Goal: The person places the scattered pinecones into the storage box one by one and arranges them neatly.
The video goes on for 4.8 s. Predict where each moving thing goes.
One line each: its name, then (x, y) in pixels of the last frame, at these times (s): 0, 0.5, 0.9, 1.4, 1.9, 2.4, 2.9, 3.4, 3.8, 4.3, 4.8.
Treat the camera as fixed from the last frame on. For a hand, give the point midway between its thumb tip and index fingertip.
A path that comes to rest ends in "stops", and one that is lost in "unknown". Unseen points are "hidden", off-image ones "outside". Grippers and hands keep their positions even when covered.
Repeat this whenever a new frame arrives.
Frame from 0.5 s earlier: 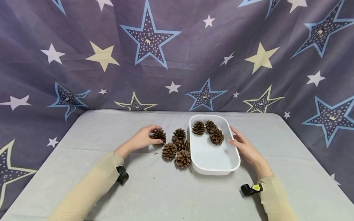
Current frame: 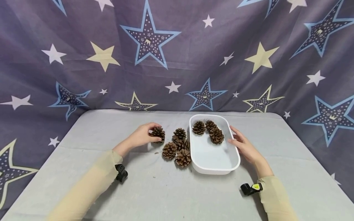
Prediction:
brown pinecone: (157, 134) (161, 131) (166, 128) (176, 125) (185, 124) (196, 125) (202, 129) (204, 133) (202, 135) stops
left hand: (158, 132) (162, 128) (167, 125) (176, 121) (185, 120) (197, 122) (203, 128) (204, 132) (201, 133) stops

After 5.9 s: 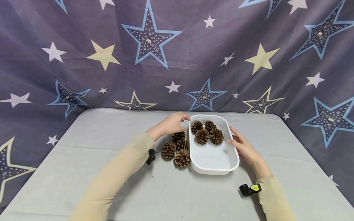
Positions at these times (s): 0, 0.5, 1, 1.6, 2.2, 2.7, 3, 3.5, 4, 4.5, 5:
brown pinecone: (179, 136) (179, 136) (179, 136) (179, 134) (179, 131) (179, 127) (182, 128) (188, 128) (200, 135) (208, 142) (216, 145)
left hand: (185, 124) (180, 128) (180, 130) (180, 132) (180, 130) (180, 125) (183, 125) (190, 125) (201, 133) (209, 140) (217, 143)

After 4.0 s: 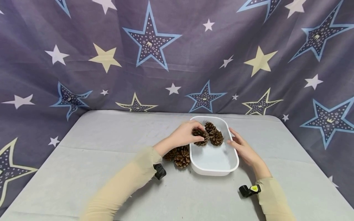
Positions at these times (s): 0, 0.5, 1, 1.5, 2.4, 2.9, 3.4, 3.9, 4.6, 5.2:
brown pinecone: (199, 136) (208, 143) (215, 146) (218, 149) stops
left hand: (201, 134) (209, 141) (216, 144) (218, 147) (219, 147) (220, 147) (212, 141) (199, 132) (183, 136) (182, 142)

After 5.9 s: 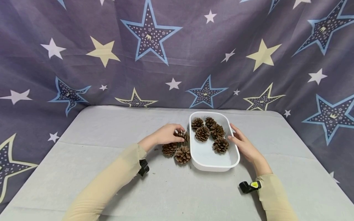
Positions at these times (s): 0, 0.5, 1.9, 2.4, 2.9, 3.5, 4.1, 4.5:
brown pinecone: (180, 137) (179, 134) (191, 127) (202, 137) (203, 144) (203, 145) stops
left hand: (181, 135) (179, 132) (193, 126) (203, 136) (204, 143) stops

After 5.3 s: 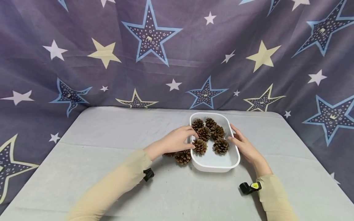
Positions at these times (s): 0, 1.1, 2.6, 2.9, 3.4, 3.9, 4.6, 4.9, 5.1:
large brown pinecone: (183, 157) (183, 157) (183, 158) (182, 157) (187, 154) (196, 152) (210, 152) (213, 154) (215, 156)
left hand: (193, 141) (185, 150) (183, 157) (184, 156) (191, 153) (199, 149) (213, 149) (215, 151) (217, 153)

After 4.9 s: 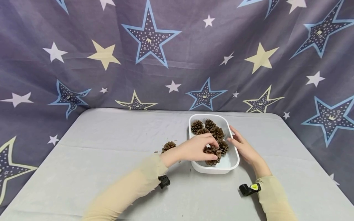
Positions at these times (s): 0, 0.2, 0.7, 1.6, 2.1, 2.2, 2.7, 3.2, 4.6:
large brown pinecone: (212, 155) (214, 157) (219, 158) (222, 159) stops
left hand: (214, 152) (216, 154) (219, 156) (222, 156) (223, 155) (224, 155) (224, 155) (218, 151) (178, 145)

